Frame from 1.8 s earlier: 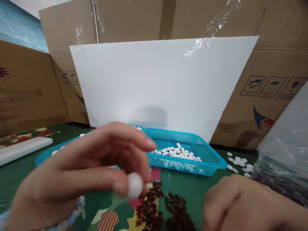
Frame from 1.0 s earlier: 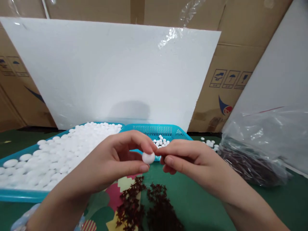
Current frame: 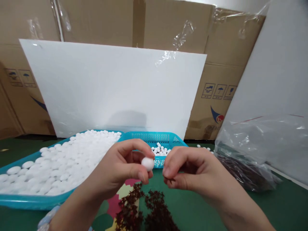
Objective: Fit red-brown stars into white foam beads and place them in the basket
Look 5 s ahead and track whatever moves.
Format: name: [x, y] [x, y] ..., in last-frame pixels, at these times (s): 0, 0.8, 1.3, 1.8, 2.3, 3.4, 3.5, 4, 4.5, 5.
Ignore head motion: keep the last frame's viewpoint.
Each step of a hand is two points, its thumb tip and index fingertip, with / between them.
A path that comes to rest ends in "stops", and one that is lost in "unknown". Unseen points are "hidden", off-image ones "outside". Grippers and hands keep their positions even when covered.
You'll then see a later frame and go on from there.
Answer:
white foam bead: [148, 164] [154, 160] [156, 160] [156, 161] [156, 163] [155, 159] [156, 159] [156, 167] [159, 175] [157, 176]
red-brown star: [168, 180] [163, 167] [163, 166] [164, 166] [163, 169] [162, 164] [163, 165] [165, 171] [167, 175] hidden
left hand: [154, 178]/[151, 159] [154, 166]/[155, 154] [158, 169]/[158, 155] [159, 169]/[159, 154] [157, 170]/[160, 157] [158, 165]/[158, 155] [158, 165]/[158, 156] [160, 174]/[158, 163] [162, 188]/[162, 177] [160, 188]/[157, 183]
right hand: [164, 186]/[170, 182] [165, 165]/[165, 170] [163, 161]/[164, 171] [165, 159]/[166, 171] [164, 163]/[168, 176] [164, 159]/[160, 166] [164, 158]/[160, 165] [170, 159]/[165, 176] [184, 170]/[163, 182] [189, 176]/[160, 188]

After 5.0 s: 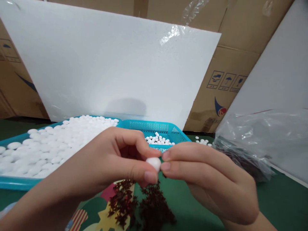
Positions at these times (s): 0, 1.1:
left hand: [157, 177]/[154, 173] [151, 183]/[148, 176]

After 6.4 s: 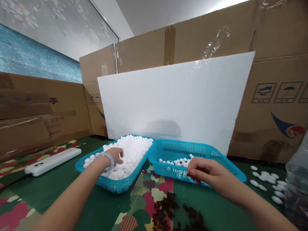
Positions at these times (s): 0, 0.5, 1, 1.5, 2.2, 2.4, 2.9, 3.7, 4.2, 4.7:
white foam bead: hidden [164, 172] [166, 179] [165, 184] [163, 191] [163, 192] [163, 193] [163, 197] [164, 196] [167, 196]
red-brown star: [188, 174] [188, 176] [176, 187] [172, 187] [170, 186] [169, 187] [169, 190] [169, 191] [170, 191] [173, 195]
left hand: [126, 155]/[124, 156] [168, 173]/[164, 170] [171, 185]/[166, 174] [168, 191]/[169, 182] [173, 200]/[172, 190] [171, 201]/[170, 186] [171, 205]/[168, 192] [171, 207]/[170, 199] [169, 204]/[172, 197] [171, 209]/[175, 194]
right hand: [186, 169]/[193, 180] [183, 172]/[188, 176] [176, 188]/[178, 187] [173, 188]/[172, 191] [170, 196]/[173, 196] [170, 198]/[173, 196] [169, 196]/[171, 198] [169, 200]/[172, 199] [170, 198]/[171, 201] [174, 197]/[173, 205]

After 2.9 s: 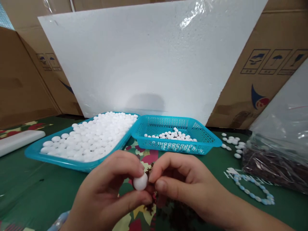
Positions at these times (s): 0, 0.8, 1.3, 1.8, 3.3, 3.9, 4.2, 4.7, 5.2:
white foam bead: [141, 182] [140, 186] [141, 184] [146, 183] [147, 185] [144, 175] [146, 179] [148, 176] [150, 170]
red-brown star: [149, 176] [148, 177] [150, 176] [154, 178] hidden hidden hidden hidden [150, 168]
left hand: [151, 193]/[147, 181] [151, 196]/[150, 188] [149, 191]/[152, 184] [151, 197]/[156, 179] [156, 196]/[150, 193] [147, 184]/[144, 174] [143, 183]/[146, 172] [146, 178]/[145, 167] [150, 172]/[145, 168]
right hand: [148, 187]/[151, 184] [148, 190]/[152, 187] [149, 185]/[151, 190] [155, 180]/[154, 191] [153, 178]/[156, 174] [146, 184]/[152, 165] [142, 184]/[141, 170] [145, 183]/[139, 172] [151, 170]/[138, 166]

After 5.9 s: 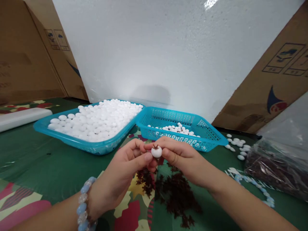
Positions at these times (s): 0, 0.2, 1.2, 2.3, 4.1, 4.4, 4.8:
white foam bead: [156, 151] [161, 140] [179, 123] hidden hidden hidden hidden
blue basket full of white foam beads: [95, 124] [95, 124] [88, 128] [79, 142] stops
left hand: [156, 152]/[149, 154] [145, 143]/[139, 148] [95, 142]/[99, 143] [87, 129]/[88, 126] [103, 116]/[102, 113] [94, 126]/[102, 119] [81, 144]/[96, 138]
right hand: [156, 149]/[150, 165] [165, 135]/[155, 145] [176, 122]/[176, 128] [157, 173]/[152, 175] unknown

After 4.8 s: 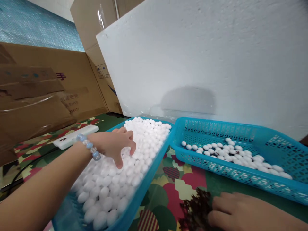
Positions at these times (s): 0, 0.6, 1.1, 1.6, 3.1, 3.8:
white foam bead: hidden [136, 148] [155, 153] [172, 168] hidden hidden
left hand: [119, 165]/[132, 158] [135, 151]/[137, 150] [155, 162]/[155, 153] [172, 179]/[178, 170] unknown

